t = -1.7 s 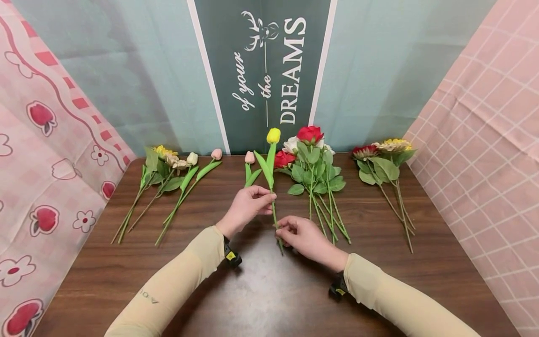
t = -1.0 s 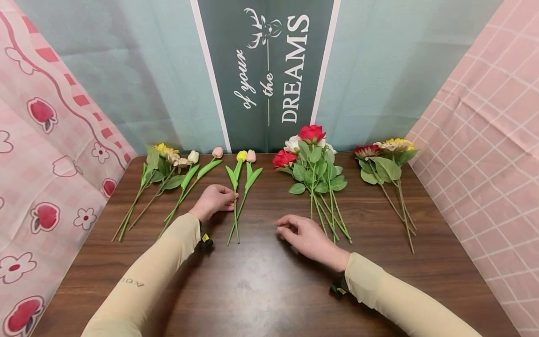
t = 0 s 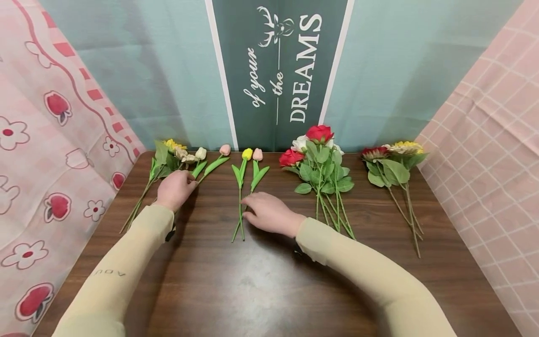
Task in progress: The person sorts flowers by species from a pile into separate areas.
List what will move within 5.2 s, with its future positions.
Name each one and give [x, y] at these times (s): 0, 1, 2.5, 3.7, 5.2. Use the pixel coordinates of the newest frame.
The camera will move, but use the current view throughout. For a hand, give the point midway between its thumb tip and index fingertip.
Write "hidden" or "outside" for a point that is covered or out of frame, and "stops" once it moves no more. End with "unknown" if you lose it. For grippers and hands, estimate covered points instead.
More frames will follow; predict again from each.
pink tulip: [199, 182] [202, 183] [292, 183] [285, 187] [248, 186]
left hand: [197, 182] [204, 184] [298, 188] [290, 194] [210, 187]
right hand: [246, 210] [242, 206] [296, 234] [297, 232] [269, 213]

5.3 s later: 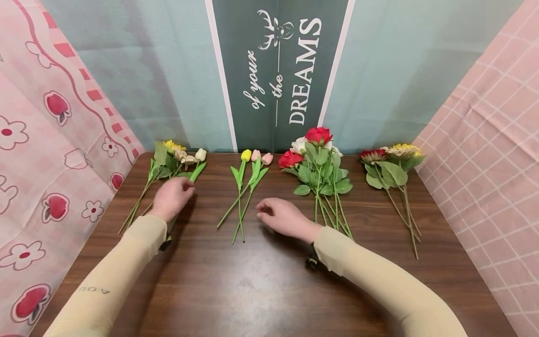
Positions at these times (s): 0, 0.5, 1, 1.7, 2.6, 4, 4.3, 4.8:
beige sunflower: [170, 178] [165, 188] [167, 187] [188, 174] [296, 181] [390, 175] stops
left hand: [195, 187] [165, 189] [168, 190] [191, 175] [300, 189] [366, 253] [364, 256] [362, 257]
right hand: [261, 214] [215, 220] [218, 224] [248, 215] [298, 217] [395, 191] stops

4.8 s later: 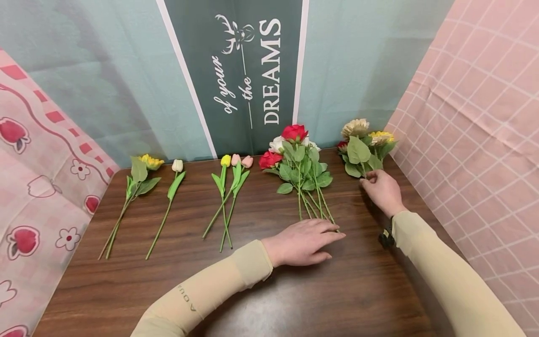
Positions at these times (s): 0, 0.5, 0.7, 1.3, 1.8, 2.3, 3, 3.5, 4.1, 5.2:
white tulip: [168, 205] [168, 205] [168, 205] [168, 205] [168, 205] [168, 205] [194, 196] [262, 183] [264, 187] [220, 196]
left hand: [345, 248] [323, 233] [292, 216] [176, 202] [164, 209] [168, 212] [200, 198] [268, 188] [272, 192] [225, 194]
right hand: [372, 177] [378, 172] [370, 170] [270, 209] [206, 234] [205, 239] [252, 223] [274, 223] [274, 231] [268, 229]

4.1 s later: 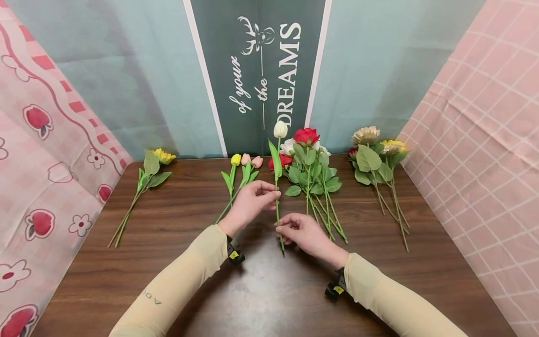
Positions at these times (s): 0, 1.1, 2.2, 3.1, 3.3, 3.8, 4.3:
white tulip: [277, 187] [232, 194] stops
yellow sunflower: [139, 193] [139, 193] [139, 192] [148, 184] [171, 181] [233, 182] [273, 178]
left hand: [283, 193] [234, 192] [138, 195] [151, 188] [173, 186] [239, 181] [281, 183]
right hand: [282, 231] [277, 229] [207, 233] [220, 228] [227, 225] [254, 213] [282, 217]

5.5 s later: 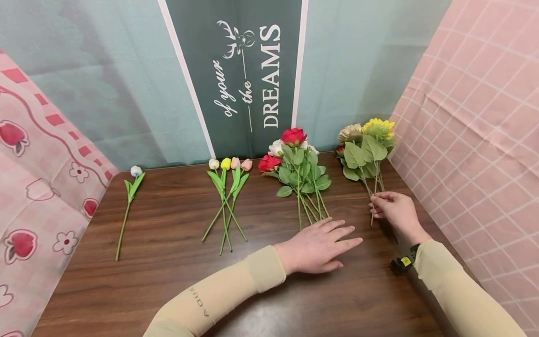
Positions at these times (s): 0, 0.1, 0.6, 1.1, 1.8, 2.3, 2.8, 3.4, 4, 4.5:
pale blue tulip: [128, 207] [128, 207] [128, 207] [128, 207] [128, 207] [123, 208] [129, 208] [185, 191] [235, 185] [232, 189]
left hand: [359, 255] [357, 255] [352, 249] [299, 216] [143, 202] [126, 212] [136, 213] [199, 192] [247, 187] [241, 189]
right hand: [381, 196] [381, 199] [387, 194] [348, 193] [223, 231] [189, 244] [195, 237] [234, 220] [256, 225] [258, 223]

